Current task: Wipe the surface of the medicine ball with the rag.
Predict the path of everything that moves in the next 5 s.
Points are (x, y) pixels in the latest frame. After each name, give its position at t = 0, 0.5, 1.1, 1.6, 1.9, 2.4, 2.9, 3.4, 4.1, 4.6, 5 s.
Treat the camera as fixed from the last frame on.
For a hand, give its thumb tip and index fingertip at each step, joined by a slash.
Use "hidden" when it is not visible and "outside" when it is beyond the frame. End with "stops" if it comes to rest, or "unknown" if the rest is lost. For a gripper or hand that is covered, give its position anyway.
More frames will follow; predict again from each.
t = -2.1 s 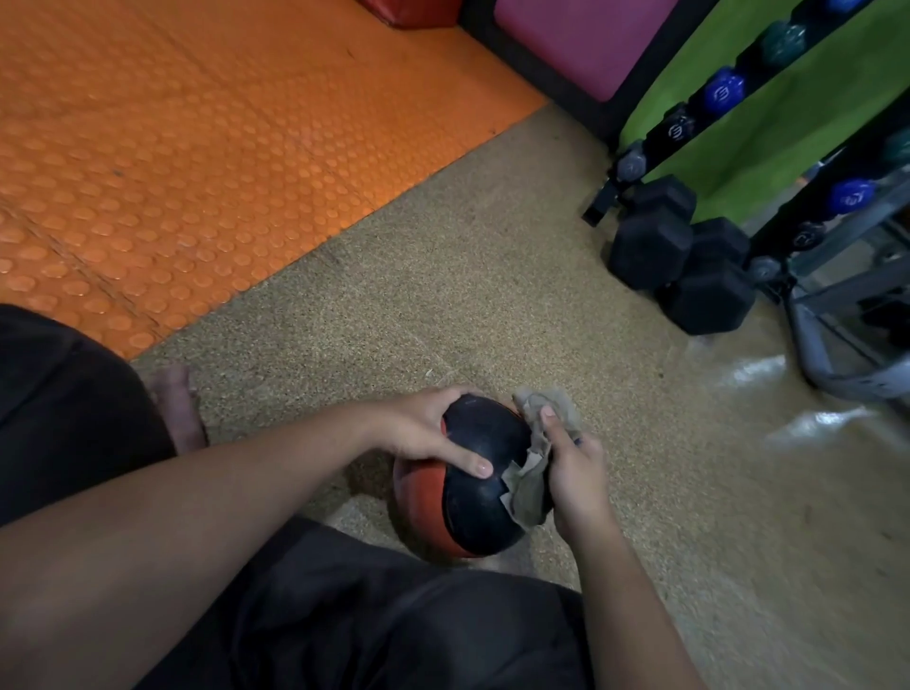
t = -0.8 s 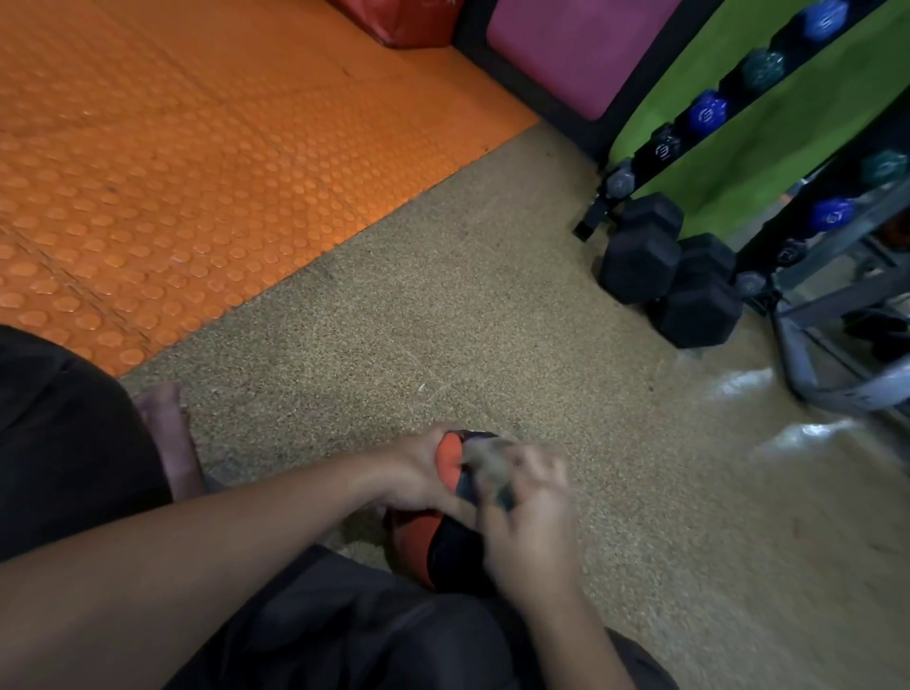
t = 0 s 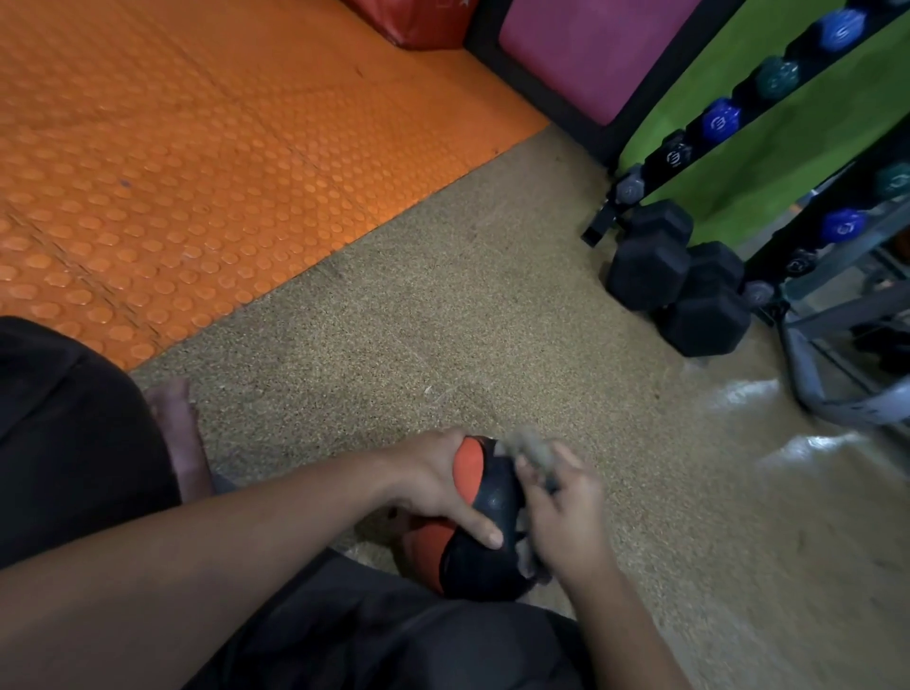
black and orange medicine ball: (472, 521) (472, 519) (471, 520) (467, 519) (471, 518) (474, 520) (466, 518) (474, 519) (480, 494) (491, 468) (469, 462)
gray-green rag: (528, 487) (532, 493) (519, 510) (492, 502) (492, 503) (544, 493) (483, 503) (519, 504) (579, 494) (569, 480) (544, 446)
left hand: (497, 546)/(478, 454) (499, 543)/(484, 452) (490, 542)/(482, 444) (479, 539)/(476, 437) (480, 541)/(477, 443) (500, 543)/(482, 444) (481, 538)/(473, 447) (499, 546)/(481, 440) (501, 466)/(472, 419) (490, 508)/(497, 390) (464, 498)/(488, 381)
right hand: (525, 461)/(510, 441) (524, 463)/(505, 451) (510, 493)/(491, 482) (476, 516)/(451, 480) (478, 516)/(451, 483) (536, 454)/(519, 476) (482, 513)/(457, 477) (520, 483)/(493, 466) (596, 473)/(574, 466) (555, 460)/(542, 456) (536, 429)/(514, 405)

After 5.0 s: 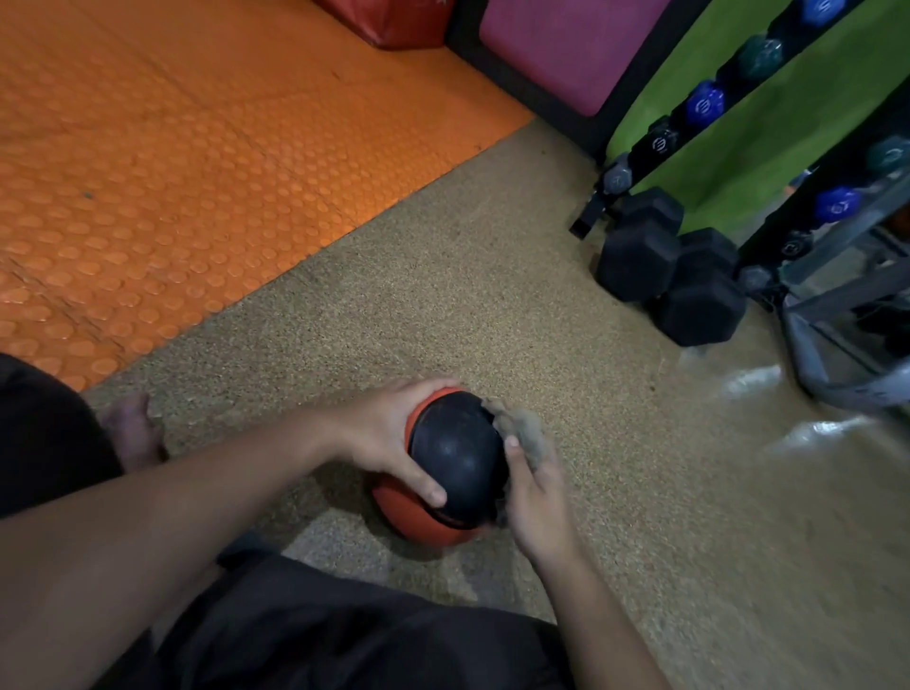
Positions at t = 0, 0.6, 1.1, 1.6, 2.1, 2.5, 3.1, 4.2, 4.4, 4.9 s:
black and orange medicine ball: (444, 467) (427, 486) (423, 487) (434, 480) (425, 490) (435, 487) (436, 487) (437, 489) (434, 494) (399, 471)
gray-green rag: (520, 447) (457, 472) (417, 479) (499, 457) (483, 479) (428, 486) (480, 473) (475, 476) (512, 476) (480, 477)
left hand: (436, 506)/(463, 381) (406, 523)/(471, 397) (407, 518)/(467, 397) (423, 526)/(465, 390) (407, 528)/(466, 398) (422, 524)/(467, 397) (431, 528)/(468, 394) (422, 532)/(465, 399) (402, 532)/(468, 405) (400, 371)/(392, 370)
right hand: (511, 429)/(487, 405) (438, 518)/(417, 457) (411, 498)/(403, 436) (506, 424)/(498, 444) (485, 443)/(482, 468) (431, 504)/(396, 457) (492, 429)/(477, 409) (487, 457)/(457, 427) (522, 442)/(518, 428) (473, 432)/(455, 438)

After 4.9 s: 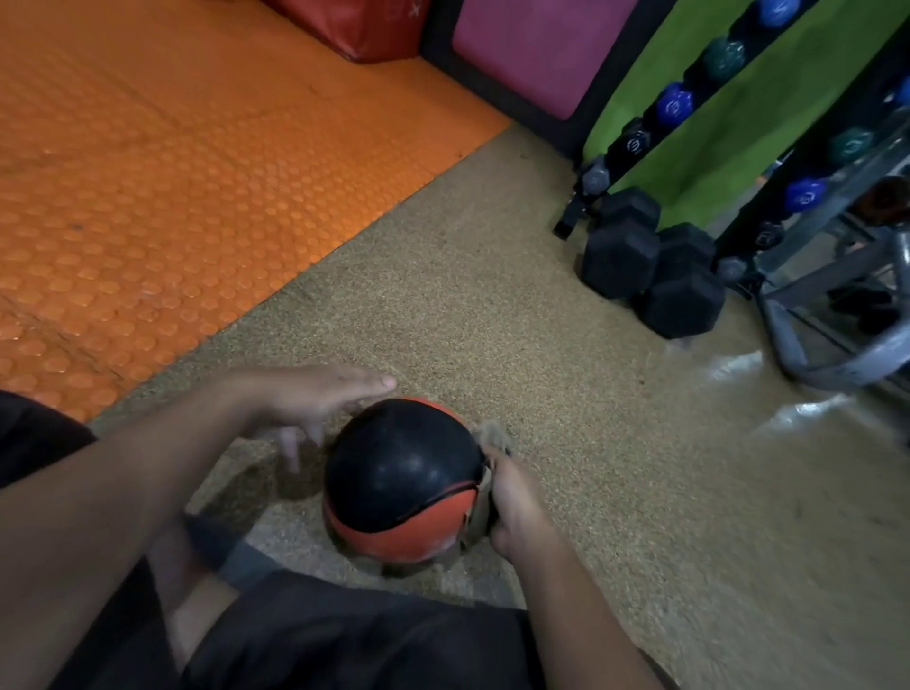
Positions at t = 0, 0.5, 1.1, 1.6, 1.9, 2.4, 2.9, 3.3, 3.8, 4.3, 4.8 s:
black and orange medicine ball: (405, 481) (419, 456) (410, 454) (409, 459) (407, 453) (400, 450) (385, 472) (386, 479) (378, 464) (378, 471) (389, 478)
gray-green rag: (483, 481) (496, 443) (441, 442) (469, 439) (433, 434) (473, 462) (482, 444) (471, 462) (402, 443) (381, 433) (425, 428)
left hand: (402, 385)/(392, 383) (416, 384)/(421, 379) (420, 499)/(440, 374) (410, 511)/(437, 379) (411, 501)/(429, 375) (399, 477)/(405, 368) (383, 517)/(424, 383) (359, 537)/(421, 393) (370, 513)/(404, 376) (375, 514)/(409, 423) (410, 542)/(421, 393)
right hand: (474, 438)/(456, 444) (480, 419)/(481, 413) (440, 452)/(435, 411) (479, 414)/(471, 415) (440, 447)/(436, 409) (478, 421)/(444, 425) (477, 426)/(465, 411) (462, 428)/(444, 423) (417, 403)/(414, 394) (380, 447)/(390, 391) (444, 396)/(445, 392)

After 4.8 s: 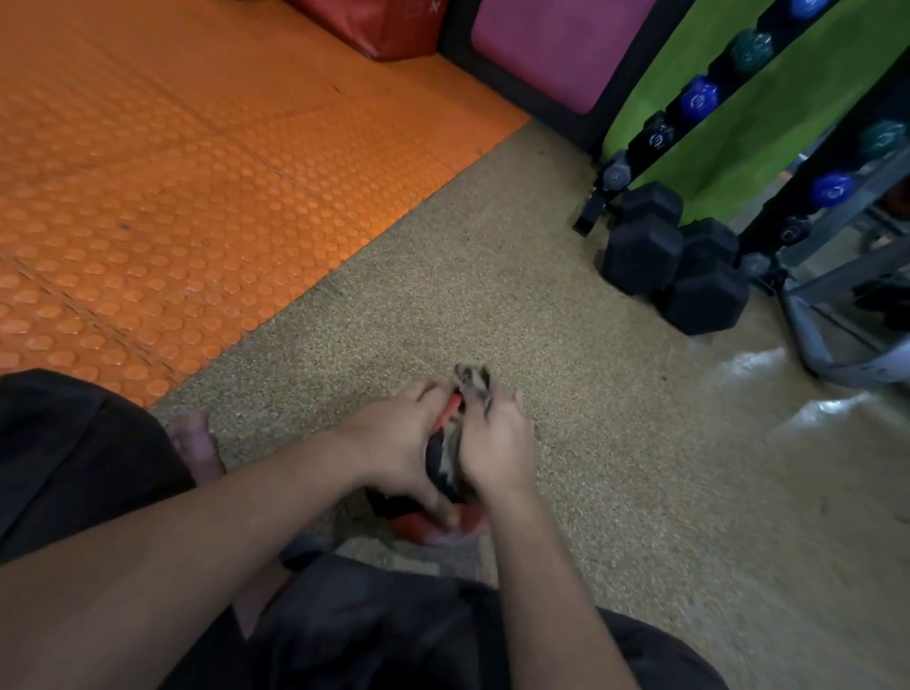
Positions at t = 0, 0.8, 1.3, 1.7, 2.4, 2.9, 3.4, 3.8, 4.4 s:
black and orange medicine ball: (431, 467) (439, 475) (444, 471) (439, 468) (448, 474) (435, 478) (438, 473) (457, 479) (459, 479)
gray-green rag: (462, 420) (473, 445) (498, 432) (449, 450) (495, 406) (506, 475) (465, 445) (497, 427) (492, 446)
left hand: (455, 527)/(458, 386) (466, 537)/(463, 393) (480, 538)/(460, 386) (460, 524)/(467, 381) (445, 550)/(466, 385) (385, 541)/(448, 389) (447, 521)/(458, 384) (484, 525)/(465, 389) (488, 539)/(459, 391)
right hand: (481, 389)/(480, 386) (489, 404)/(485, 402) (505, 387)/(498, 397) (443, 445)/(448, 401) (480, 401)/(485, 404) (498, 420)/(468, 428) (449, 436)/(473, 402) (489, 420)/(490, 403) (493, 421)/(485, 413)

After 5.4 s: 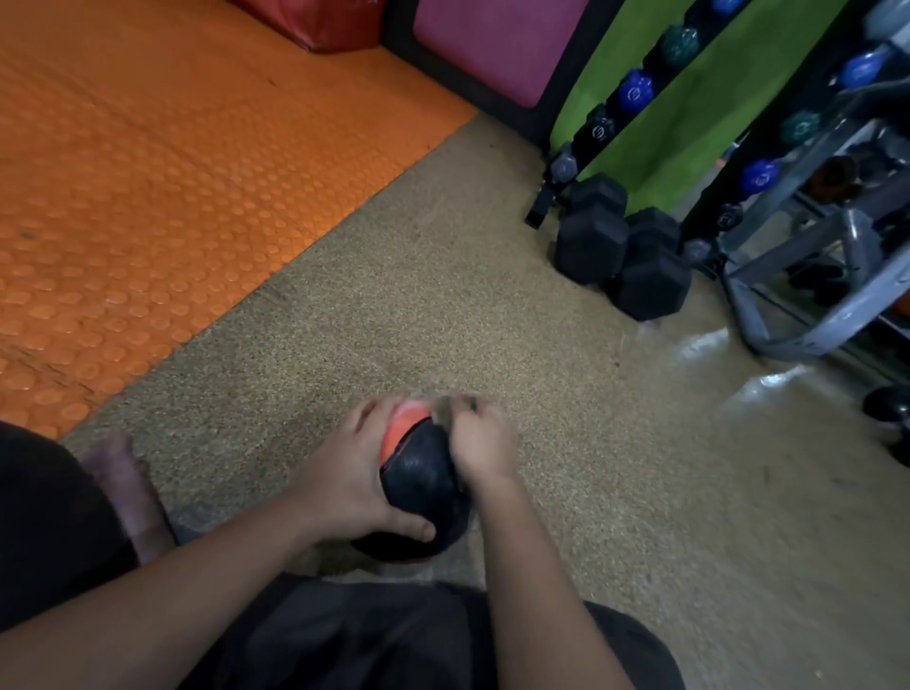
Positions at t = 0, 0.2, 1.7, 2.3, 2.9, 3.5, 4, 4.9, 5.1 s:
gray-green rag: (452, 415) (389, 449) (436, 405) (376, 457) (463, 433) (554, 416) (411, 459) (400, 456) (469, 439)
left hand: (433, 537)/(409, 393) (417, 488)/(423, 388) (427, 524)/(413, 385) (403, 508)/(412, 393) (437, 528)/(408, 384) (424, 526)/(412, 388) (435, 514)/(398, 379) (417, 517)/(403, 384) (427, 525)/(411, 389)
right hand: (451, 401)/(451, 416) (373, 450)/(387, 394) (440, 393)/(438, 404) (373, 454)/(372, 405) (459, 388)/(456, 386) (539, 394)/(570, 369) (410, 416)/(425, 381) (409, 433)/(410, 391) (458, 402)/(440, 418)

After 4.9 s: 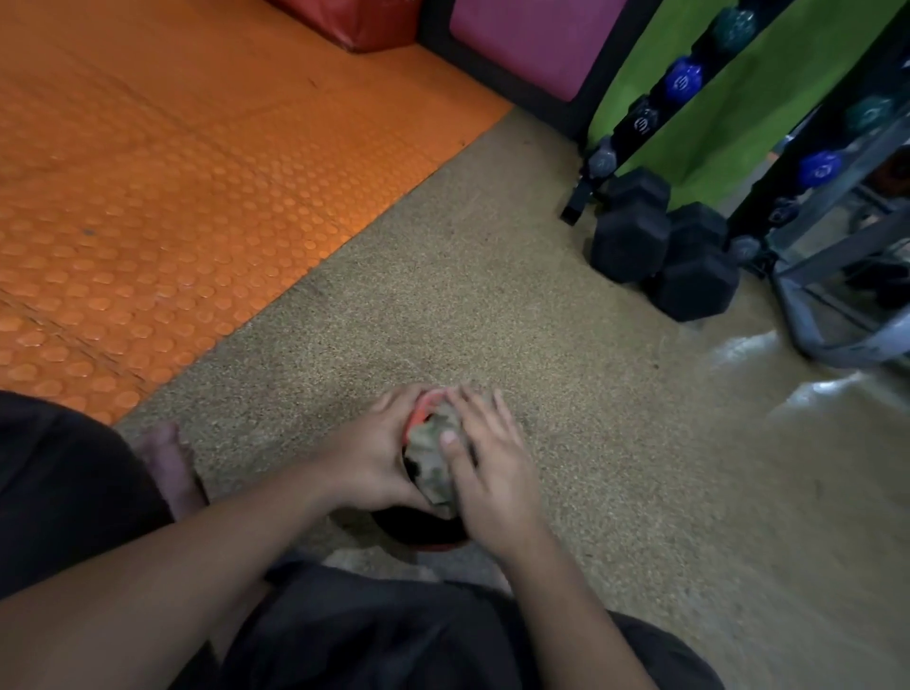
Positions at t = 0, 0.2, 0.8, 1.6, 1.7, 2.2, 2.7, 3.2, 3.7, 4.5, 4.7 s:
black and orange medicine ball: (429, 471) (442, 475) (434, 475) (429, 461) (436, 463) (436, 449) (440, 442) (437, 444) (438, 444) (439, 445) (431, 446)
gray-green rag: (435, 454) (503, 439) (510, 457) (443, 437) (446, 441) (436, 435) (434, 419) (488, 385) (456, 395) (496, 395) (462, 406)
left hand: (452, 516)/(437, 381) (462, 524)/(445, 386) (440, 517)/(441, 392) (436, 502)/(450, 377) (443, 499)/(453, 378) (443, 473)/(447, 368) (449, 453)/(450, 359) (459, 476)/(435, 364) (462, 469)/(442, 363) (453, 472)/(443, 365) (445, 477)/(445, 365)
right hand: (445, 430)/(445, 388) (492, 401)/(474, 416) (500, 406)/(467, 426) (421, 457)/(427, 400) (424, 473)/(425, 410) (421, 448)/(458, 383) (416, 443)/(424, 386) (486, 389)/(474, 383) (470, 409)/(454, 382) (497, 395)/(483, 384) (476, 431)/(457, 402)

